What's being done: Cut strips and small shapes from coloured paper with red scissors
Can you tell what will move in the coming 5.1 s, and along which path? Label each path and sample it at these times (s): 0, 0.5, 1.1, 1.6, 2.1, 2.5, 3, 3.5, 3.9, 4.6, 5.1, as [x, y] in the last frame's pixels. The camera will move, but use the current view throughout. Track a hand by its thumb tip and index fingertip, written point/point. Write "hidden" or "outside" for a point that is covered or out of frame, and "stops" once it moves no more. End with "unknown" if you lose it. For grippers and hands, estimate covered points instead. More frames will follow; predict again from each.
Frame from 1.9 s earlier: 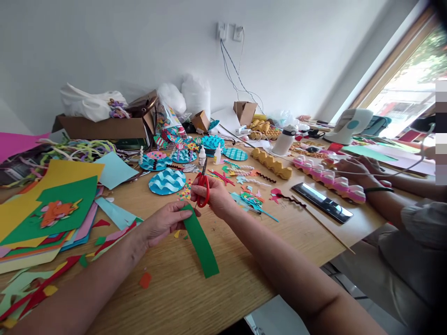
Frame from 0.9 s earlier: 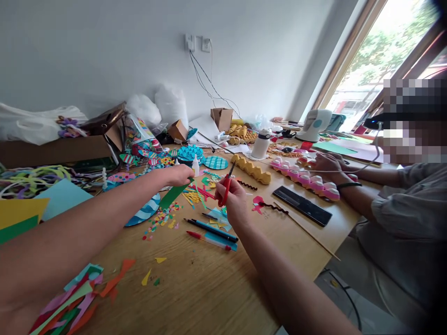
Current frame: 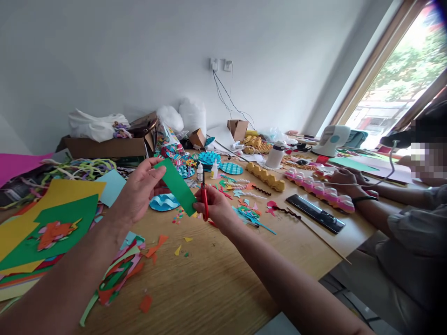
red-handled scissors: [205, 195] [194, 188] [193, 210] [194, 216] stops
wide green paper strip: [177, 185] [161, 172] [139, 176] [148, 171] [153, 173] [155, 174] [156, 175] [156, 177] [161, 179] [161, 180] [167, 185]
left hand: [168, 168]/[167, 169] [183, 195]/[182, 195] [173, 188]/[171, 195] [180, 192]/[177, 198] [183, 195]/[183, 200] [183, 196]/[182, 200] [180, 195]/[176, 202] [178, 192]/[177, 198] [182, 194]/[181, 200] [177, 191]/[176, 195] [183, 196]/[181, 200]
right hand: [190, 206]/[196, 197] [178, 196]/[187, 187] [184, 209]/[196, 214] [182, 217]/[198, 220] [183, 217]/[197, 221] [184, 216]/[198, 222] [183, 215]/[199, 222] [183, 216]/[199, 223] [183, 216]/[199, 223] [182, 215]/[197, 223] [183, 215]/[193, 225]

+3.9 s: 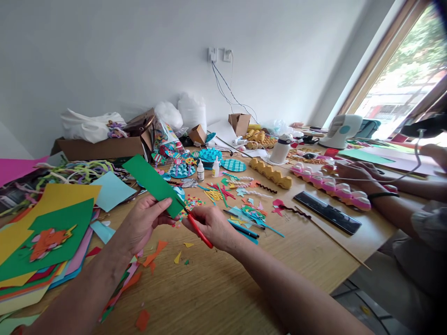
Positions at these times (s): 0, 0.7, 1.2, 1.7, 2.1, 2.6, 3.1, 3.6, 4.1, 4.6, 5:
wide green paper strip: [153, 183] [154, 184] [161, 189] [160, 189] [159, 191] [164, 195] [165, 196] [166, 200] [168, 201] [168, 202] [172, 206]
right hand: [180, 223]/[198, 230] [179, 222]/[196, 230] [180, 222]/[192, 231] stops

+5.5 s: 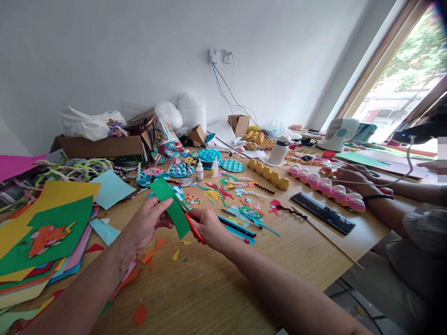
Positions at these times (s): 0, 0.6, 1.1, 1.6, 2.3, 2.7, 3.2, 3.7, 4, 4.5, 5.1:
wide green paper strip: [172, 205] [176, 210] [176, 211] [178, 215] [178, 217] [180, 221] [181, 222] [182, 224] [185, 228] [186, 230] [189, 235]
left hand: [178, 200]/[174, 205] [180, 203]/[177, 207] [179, 203]/[177, 207] [178, 202]/[176, 206] [178, 202]/[175, 206] [179, 202]/[177, 205] [179, 203]/[178, 208] [178, 202]/[177, 203] [180, 203]/[178, 204] [181, 204]/[179, 206] [180, 205]/[188, 202]

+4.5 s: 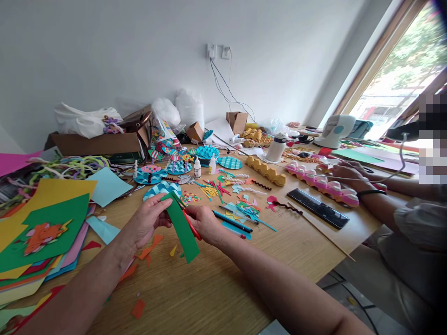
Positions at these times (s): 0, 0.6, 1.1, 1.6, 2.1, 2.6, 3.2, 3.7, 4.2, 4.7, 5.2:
red-handled scissors: [186, 217] [190, 220] [194, 212] [195, 201] [198, 197] [215, 178] [201, 195] [189, 199] [192, 194] [191, 206] [186, 217]
wide green paper strip: [182, 226] [186, 231] [181, 228] [178, 212] [180, 213] [171, 218] [172, 216] [167, 195] [162, 184] [138, 173] [139, 171]
left hand: [178, 201]/[176, 202] [177, 201]/[184, 198] [177, 199]/[179, 199] [165, 192]/[172, 192] [168, 194]/[174, 191] [165, 194]/[168, 192] [165, 191]/[170, 190] [167, 190]/[170, 192] [181, 204]/[180, 202] [168, 193]/[167, 193] [167, 191]/[163, 192]
right hand: [177, 214]/[188, 224] [175, 215]/[186, 225] [182, 208]/[186, 225] [184, 207]/[187, 209] [187, 205]/[191, 206] [214, 182]/[216, 185] [191, 205]/[197, 203] [176, 215]/[183, 206] [179, 203]/[186, 199] [182, 206]/[192, 215] [176, 215]/[190, 221]

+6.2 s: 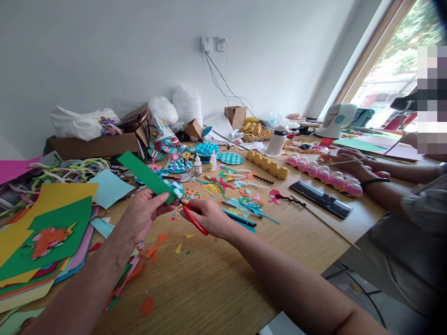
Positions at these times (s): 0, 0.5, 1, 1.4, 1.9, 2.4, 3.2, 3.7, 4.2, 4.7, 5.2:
wide green paper strip: [147, 176] [148, 178] [153, 181] [155, 182] [158, 185] [158, 186] [164, 191] [164, 193] [167, 197] [167, 197] [170, 202]
left hand: [172, 192]/[171, 194] [173, 196]/[170, 197] [176, 199]/[177, 199] [171, 193]/[170, 197] [172, 193]/[171, 196] [173, 194]/[171, 196] [178, 200]/[177, 202] [170, 193]/[168, 196] [176, 197]/[174, 201] [173, 196]/[171, 199] [175, 197]/[174, 201]

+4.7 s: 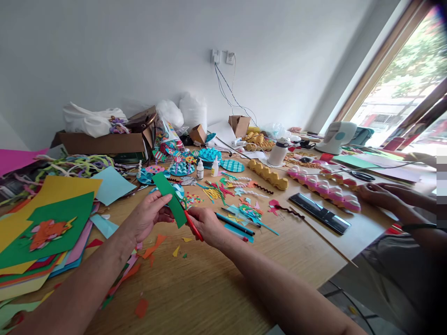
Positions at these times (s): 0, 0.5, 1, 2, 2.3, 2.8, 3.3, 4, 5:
wide green paper strip: [170, 198] [173, 203] [174, 204] [177, 208] [177, 208] [180, 214] [179, 215] [182, 221] [186, 226]

